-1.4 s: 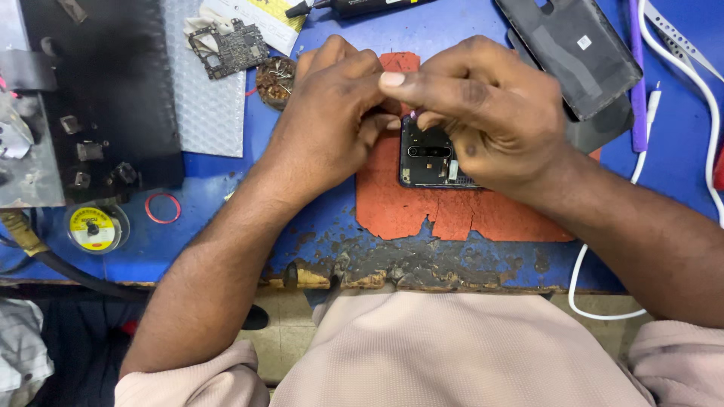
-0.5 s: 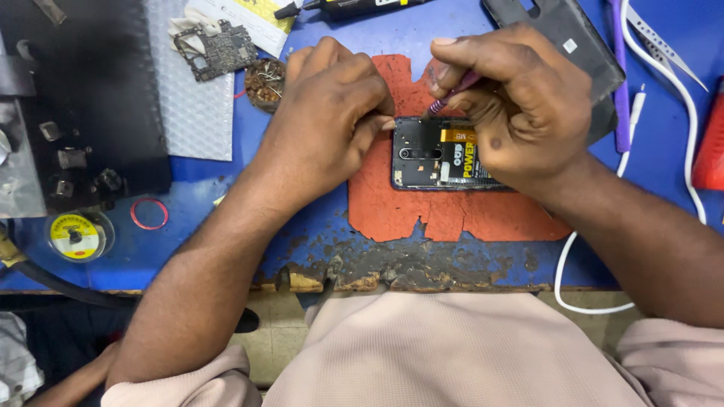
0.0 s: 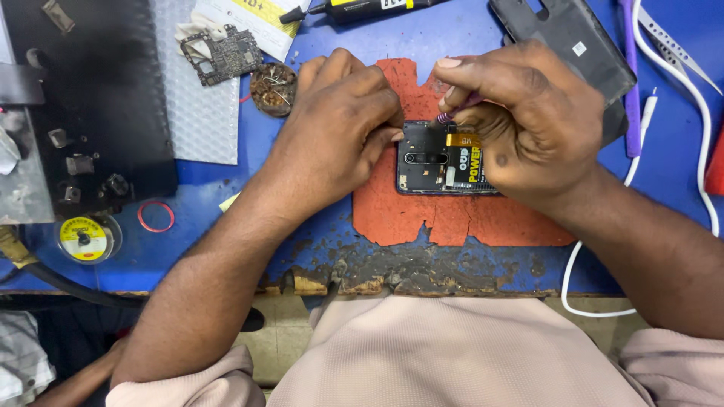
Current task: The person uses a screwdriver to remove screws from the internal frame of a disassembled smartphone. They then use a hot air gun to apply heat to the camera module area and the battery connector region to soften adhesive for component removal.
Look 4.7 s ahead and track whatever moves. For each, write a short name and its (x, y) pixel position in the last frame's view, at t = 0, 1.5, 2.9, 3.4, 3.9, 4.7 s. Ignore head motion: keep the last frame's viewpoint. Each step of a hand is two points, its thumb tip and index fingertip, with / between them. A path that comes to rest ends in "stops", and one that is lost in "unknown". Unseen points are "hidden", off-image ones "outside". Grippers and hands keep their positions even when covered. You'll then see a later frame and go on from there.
purple screwdriver: (458, 107) (449, 115) (441, 123) (463, 114) (486, 109) (468, 128)
left hand: (397, 138)/(395, 124) (390, 83)/(395, 80) (393, 106)/(405, 87) (413, 131)/(417, 110) (379, 92)/(381, 88) (366, 87)/(380, 87)
right hand: (461, 85)/(454, 69) (458, 99)/(433, 87) (444, 103)/(427, 91) (482, 95)/(462, 85) (502, 95)/(477, 77) (481, 123)/(457, 115)

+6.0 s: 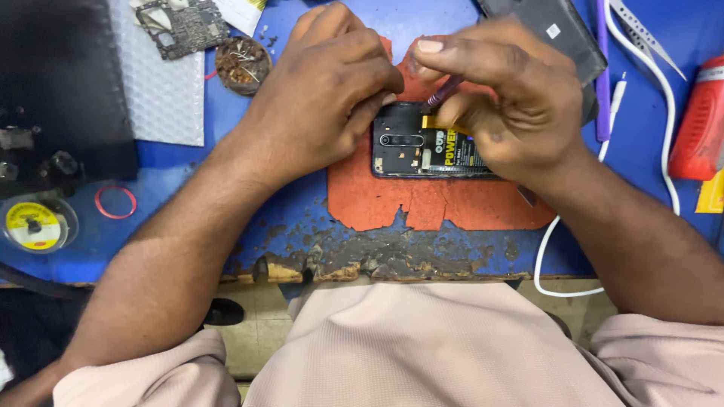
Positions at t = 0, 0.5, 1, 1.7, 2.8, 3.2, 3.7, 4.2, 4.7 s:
purple screwdriver: (446, 90) (458, 84) (467, 86) (452, 106) (430, 122) (434, 116) (424, 123) (427, 121) (464, 96)
left hand: (382, 102)/(385, 94) (400, 127)/(399, 109) (394, 115)/(390, 101) (343, 71)/(341, 66) (367, 99)/(365, 91) (373, 130)/(381, 115) (375, 132)/(382, 108) (376, 132)/(376, 116) (363, 85)/(358, 75)
right hand: (429, 98)/(427, 62) (469, 69)/(459, 45) (467, 65)/(471, 51) (455, 80)/(440, 75) (478, 123)/(422, 111) (480, 114)/(421, 93) (435, 107)/(417, 103) (458, 98)/(418, 92) (456, 92)/(452, 71)

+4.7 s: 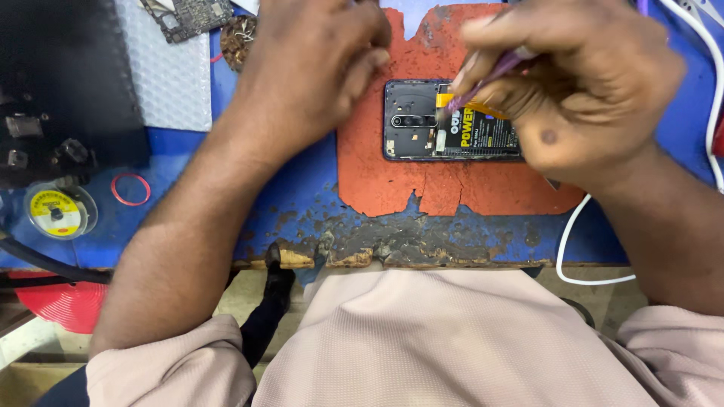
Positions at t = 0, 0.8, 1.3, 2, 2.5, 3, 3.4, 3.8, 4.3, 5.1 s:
purple screwdriver: (493, 72) (414, 96) (379, 107) (616, 66) (604, 97) stops
opened smartphone: (466, 122) (466, 122) (466, 122) (466, 122) (475, 106) (482, 102) (480, 104) (488, 94) (497, 93) (488, 94)
small metal blade: (553, 182) (553, 182) (553, 182) (553, 182) (552, 162) (546, 166) (536, 159) (523, 150) (475, 140) (463, 129)
right hand: (482, 68)/(480, 43) (454, 126)/(381, 133) (398, 124)/(322, 93) (612, 89)/(643, 65) (552, 164)/(566, 155) (544, 188)/(559, 176) (536, 199)/(547, 178) (513, 168)/(518, 148) (471, 161)/(479, 147) (456, 157)/(468, 144)

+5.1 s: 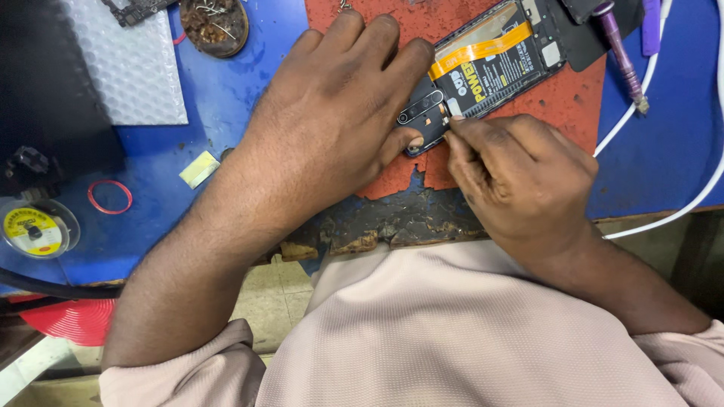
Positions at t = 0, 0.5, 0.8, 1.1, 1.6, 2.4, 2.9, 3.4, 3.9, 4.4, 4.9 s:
opened smartphone: (482, 68) (483, 70) (484, 70) (483, 72) (485, 71) (489, 73) (493, 77) (492, 77) (489, 78) (493, 76) (493, 89)
black plastic camera cover frame: (423, 111) (423, 111) (423, 111) (423, 111) (423, 111) (423, 111) (423, 111) (422, 114) (421, 116) (421, 120) (400, 131)
small metal blade: (449, 125) (454, 130) (459, 125) (456, 130) (455, 130) (508, 106) hidden hidden hidden hidden (516, 137)
left hand: (408, 144)/(416, 55) (410, 148)/(416, 62) (410, 148)/(415, 59) (410, 144)/(416, 57) (409, 146)/(417, 54) (407, 172)/(422, 63) (405, 169)/(414, 55) (411, 176)/(414, 57) (410, 180)/(423, 58) (410, 182)/(430, 57) (392, 151)/(394, 85)
right hand: (448, 137)/(461, 124) (461, 134)/(468, 118) (466, 126)/(467, 107) (465, 130)/(470, 115) (461, 133)/(464, 118) (523, 109)/(521, 95) (520, 181)/(473, 119) (515, 162)/(452, 119) (514, 156)/(450, 111) (520, 171)/(455, 116) (553, 119)/(554, 55)

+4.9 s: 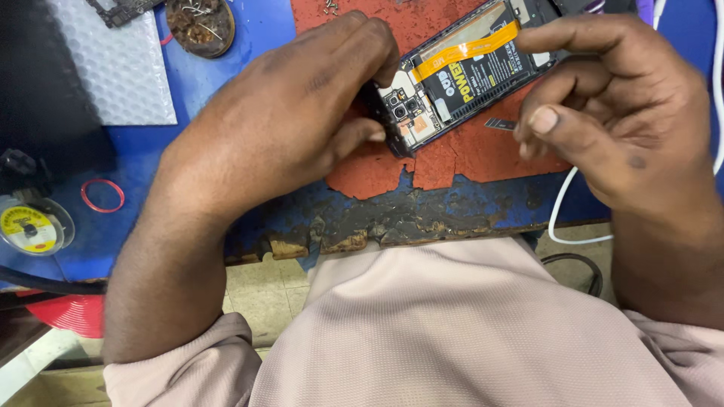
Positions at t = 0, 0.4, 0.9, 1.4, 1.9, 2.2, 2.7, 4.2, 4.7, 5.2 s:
opened smartphone: (466, 70) (461, 85) (443, 94) (447, 89) (448, 88) (450, 89) (448, 86) (425, 90) stops
black plastic camera cover frame: (382, 119) (367, 137) (352, 129) (344, 113) (312, 84) (312, 71) (308, 72) (304, 91) stops
left hand: (378, 141)/(376, 74) (332, 110)/(344, 96) (333, 98)/(329, 87) (322, 82)/(339, 53) (287, 52)/(295, 27) (296, 33)/(295, 14) (295, 29)/(308, 11) (272, 54)/(288, 27) (399, 163)/(423, 94) (388, 172)/(413, 92)
right hand: (536, 105)/(536, 41) (491, 129)/(475, 57) (476, 131)/(475, 49) (469, 129)/(477, 40) (472, 128)/(482, 42) (473, 134)/(481, 43) (471, 129)/(481, 41) (587, 56)/outside (479, 172)/(501, 124) (474, 173)/(492, 125)

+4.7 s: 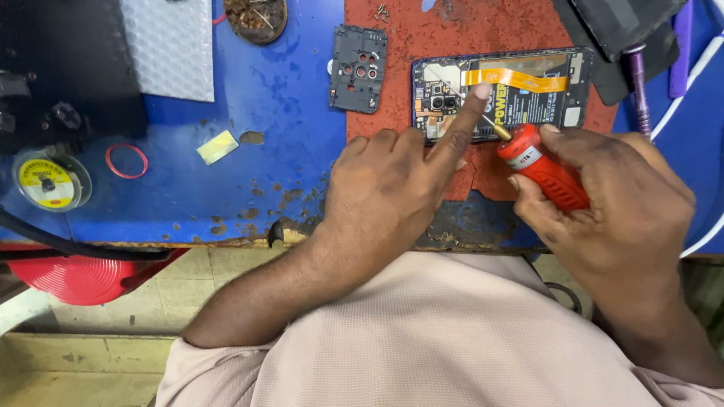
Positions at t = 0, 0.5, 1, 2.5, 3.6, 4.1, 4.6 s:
opened smartphone: (501, 96) (501, 96) (501, 96) (501, 96) (492, 103) (491, 90) (485, 85)
red handheld tool with thin metal rod: (547, 172) (539, 171) (534, 173) (535, 183) (568, 188) (519, 205) (502, 201)
left hand: (434, 161)/(480, 97) (419, 168)/(465, 93) (417, 169)/(466, 101) (426, 167)/(466, 110) (431, 164)/(416, 59) (451, 174)/(410, 86) (431, 189)/(431, 131)
right hand: (515, 181)/(552, 137) (510, 181)/(543, 137) (503, 183)/(536, 139) (504, 191)/(537, 151) (533, 196)/(590, 154) (492, 215)/(525, 175) (478, 208)/(510, 170)

